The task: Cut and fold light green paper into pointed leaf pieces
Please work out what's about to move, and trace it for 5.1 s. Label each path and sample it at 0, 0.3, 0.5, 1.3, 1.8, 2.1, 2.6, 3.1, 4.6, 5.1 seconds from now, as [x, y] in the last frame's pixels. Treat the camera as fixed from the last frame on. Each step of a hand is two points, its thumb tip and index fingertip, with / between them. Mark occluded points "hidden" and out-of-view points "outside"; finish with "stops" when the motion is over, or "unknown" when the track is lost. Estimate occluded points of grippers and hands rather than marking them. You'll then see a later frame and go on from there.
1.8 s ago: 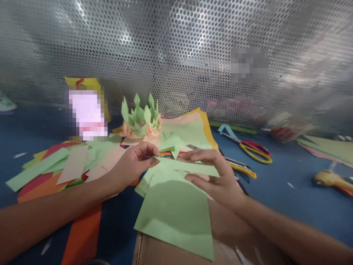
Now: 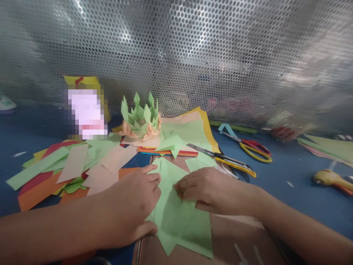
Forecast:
light green paper folded into a triangle: [172, 195] [171, 195] [171, 192] [168, 183] [168, 184] [170, 173] [169, 170] [168, 170] [169, 183] [169, 186]
left hand: [161, 232]/[161, 206] [164, 206]/[159, 216] [159, 202]/[159, 194] [157, 200]/[170, 175] [165, 180]/[170, 182] [166, 198]/[171, 194] [168, 200]/[181, 195] [153, 200]/[177, 197] [144, 194]/[162, 196] unknown

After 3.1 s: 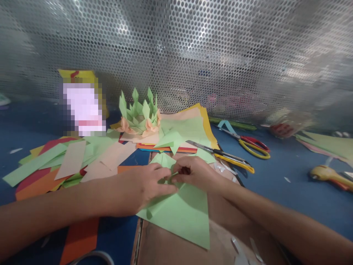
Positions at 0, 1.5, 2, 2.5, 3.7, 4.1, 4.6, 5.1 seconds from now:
light green paper folded into a triangle: [167, 166] [168, 179] [168, 182] [169, 179] [174, 178] stops
yellow utility knife: [224, 156] [224, 156] [224, 156] [224, 156] [218, 151] [222, 152] [212, 170] [211, 170]
left hand: [152, 196]/[176, 193] [142, 190]/[161, 192] unknown
right hand: [174, 179]/[175, 179] [174, 179]/[177, 179] [174, 179]/[176, 179] [171, 183]/[175, 177] [209, 152]/[207, 145] [221, 155]/[213, 148] [215, 173]/[199, 172] [217, 174]/[201, 178]

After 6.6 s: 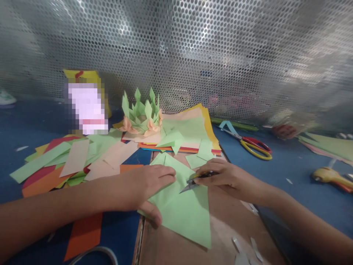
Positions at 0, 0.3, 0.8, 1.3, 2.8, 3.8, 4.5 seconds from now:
light green paper folded into a triangle: [178, 180] [177, 179] [177, 179] [177, 178] [177, 180] [175, 173] [183, 137]
yellow utility knife: [207, 175] [206, 175] [204, 176] [200, 182] [196, 193] [210, 160] [231, 162]
left hand: [164, 227]/[176, 185] [163, 229]/[176, 185] [164, 226]/[175, 185] [163, 229]/[176, 187] [162, 193]/[176, 186] [166, 219]/[182, 194] [159, 217]/[184, 206]
right hand: [211, 180]/[194, 183] [214, 180]/[196, 185] [213, 182]/[194, 186] [208, 187]/[189, 191] [206, 197]/[187, 202] [213, 169]/[200, 162] [181, 163]/[173, 164]

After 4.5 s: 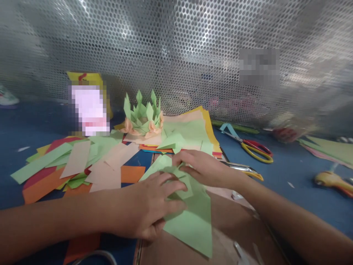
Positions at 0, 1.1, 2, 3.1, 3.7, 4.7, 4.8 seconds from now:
light green paper strip: [185, 185] [182, 184] [204, 136] hidden hidden hidden hidden
light green square sheet: [190, 221] [190, 221] [179, 190] [175, 183] [175, 181] [181, 174] [182, 174]
light green square sheet: hidden hidden [193, 221] [195, 208] stops
left hand: [161, 220]/[185, 210] [170, 231]/[176, 171] [165, 164]/[168, 157] [157, 153]/[162, 152] [168, 167]/[172, 158] [177, 165]/[172, 162] [177, 166]/[175, 166]
right hand: [183, 165]/[175, 167] [187, 200]/[181, 188] [211, 141]/[211, 140] [200, 191]/[189, 185] [193, 178]/[196, 182] [183, 168]/[178, 166] [184, 167]/[179, 166]

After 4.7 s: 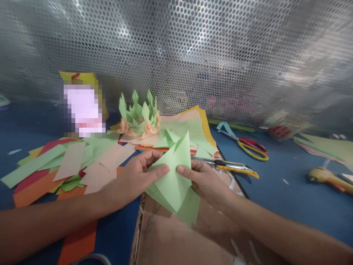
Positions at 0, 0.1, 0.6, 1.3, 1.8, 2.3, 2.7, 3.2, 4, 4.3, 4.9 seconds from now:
light green square sheet: [174, 174] [175, 174] [178, 175] [180, 185] [180, 187] [179, 187] [180, 195] [180, 198] [180, 201] [176, 207] [173, 212]
left hand: [171, 165]/[167, 161] [171, 166]/[169, 166] [173, 172]/[171, 162] [176, 186]/[169, 157] [175, 180]/[170, 160] [172, 180]/[170, 166] [171, 183]/[161, 178] [172, 186]/[165, 181] [171, 183]/[165, 181] [171, 186]/[171, 189] [163, 192]/[179, 183]
right hand: [177, 168]/[173, 166] [178, 166]/[174, 166] [175, 175]/[171, 170] [173, 179]/[170, 176] [174, 182]/[169, 174] [172, 183]/[167, 174] [175, 181]/[171, 173] [176, 176]/[172, 169] [176, 178]/[171, 174] [182, 163]/[184, 171] [182, 164]/[183, 172]

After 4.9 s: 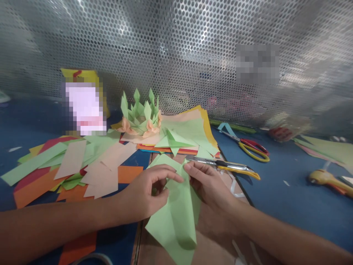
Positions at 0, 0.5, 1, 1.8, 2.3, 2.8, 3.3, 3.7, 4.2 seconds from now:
light green square sheet: [176, 213] [174, 216] [170, 219] [170, 220] [175, 211] [176, 211] [172, 216] [169, 221] [166, 225]
left hand: [167, 193]/[183, 184] [165, 196]/[185, 186] [175, 186]/[181, 189] [172, 192]/[189, 186] [171, 182]/[183, 171] [172, 184]/[182, 163] [174, 172]/[169, 169] [177, 175]/[164, 167] [177, 179]/[165, 171]
right hand: [186, 165]/[186, 173] [185, 167]/[187, 175] [186, 166]/[188, 180] [182, 171]/[184, 180] [183, 169]/[183, 177] [175, 182]/[185, 191] [168, 187]/[181, 195] [178, 170]/[179, 176] [176, 175]/[180, 180]

